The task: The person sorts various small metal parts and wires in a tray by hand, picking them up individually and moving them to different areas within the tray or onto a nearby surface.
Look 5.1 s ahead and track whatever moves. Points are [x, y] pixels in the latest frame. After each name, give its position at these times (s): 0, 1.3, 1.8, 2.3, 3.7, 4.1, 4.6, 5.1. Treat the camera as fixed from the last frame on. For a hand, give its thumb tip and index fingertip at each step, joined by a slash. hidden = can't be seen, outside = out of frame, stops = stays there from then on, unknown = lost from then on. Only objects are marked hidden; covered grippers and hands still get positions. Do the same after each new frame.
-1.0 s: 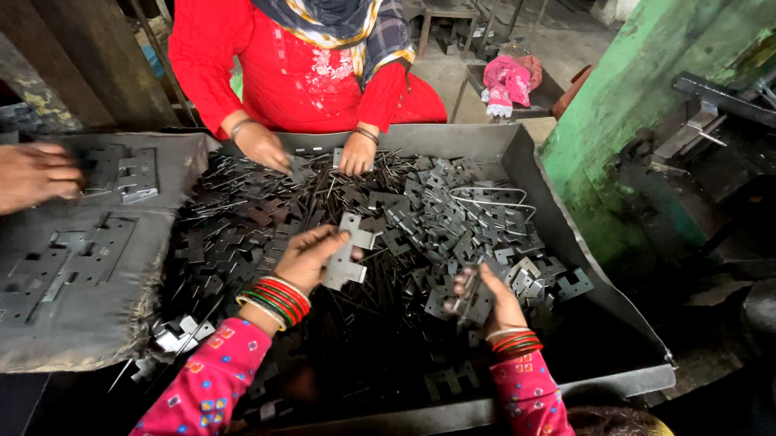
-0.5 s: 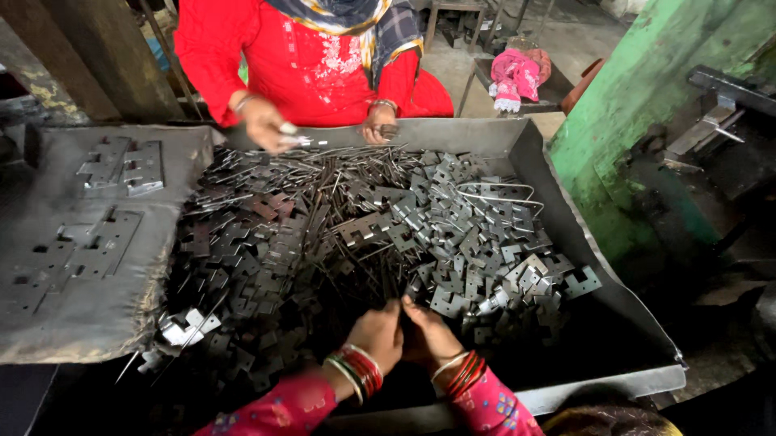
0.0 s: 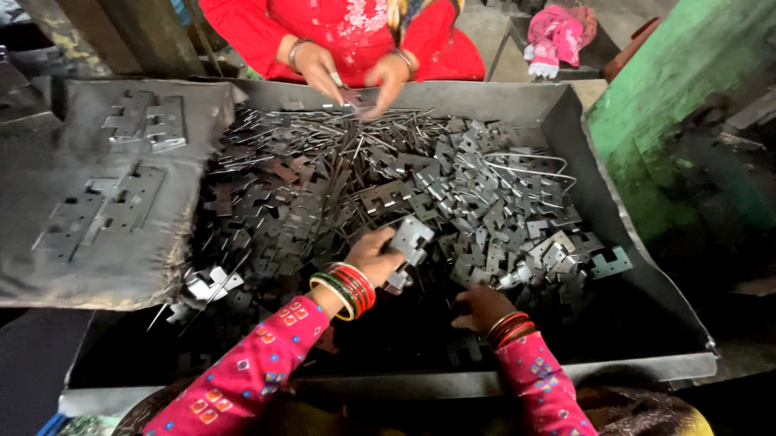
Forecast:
notched steel hinge leaf: [412, 239] [145, 201] hidden hidden hidden hidden hidden hidden
notched steel hinge leaf: [396, 269] [123, 207] hidden hidden hidden hidden hidden hidden
notched steel hinge leaf: hidden [441, 273] [547, 258] [449, 252] hidden [110, 220] hidden hidden
notched steel hinge leaf: hidden hidden hidden [353, 259] hidden [94, 225] hidden hidden
notched steel hinge leaf: hidden hidden hidden hidden hidden hidden [511, 249] [422, 298]
left hand: [401, 255]/[400, 247] [284, 179]/[265, 173] [324, 304]/[313, 288] [357, 247]/[342, 241] [212, 168]/[206, 166] [185, 162]/[166, 151] [337, 286]/[334, 276] [334, 287]/[336, 275]
right hand: [455, 322]/[458, 303] [465, 261]/[463, 254] [553, 232]/[539, 226] [441, 257]/[450, 248] [452, 277]/[461, 259] [454, 284]/[464, 258] [536, 234]/[509, 227] [415, 312]/[427, 292]

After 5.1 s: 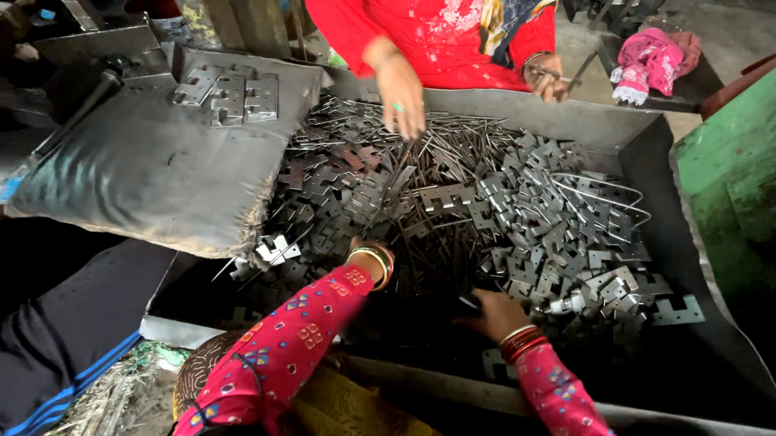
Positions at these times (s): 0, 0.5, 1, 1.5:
notched steel hinge leaf: [468, 304] [485, 300] [572, 286] [494, 270]
notched steel hinge leaf: hidden [425, 246] [444, 202] [466, 257]
left hand: [382, 275]/[385, 264] [430, 242]/[417, 242] [439, 195]/[440, 185] [452, 272]/[451, 250]
right hand: [459, 316]/[473, 300] [482, 310]/[485, 296] [590, 260]/[575, 256] [483, 266]/[482, 265]

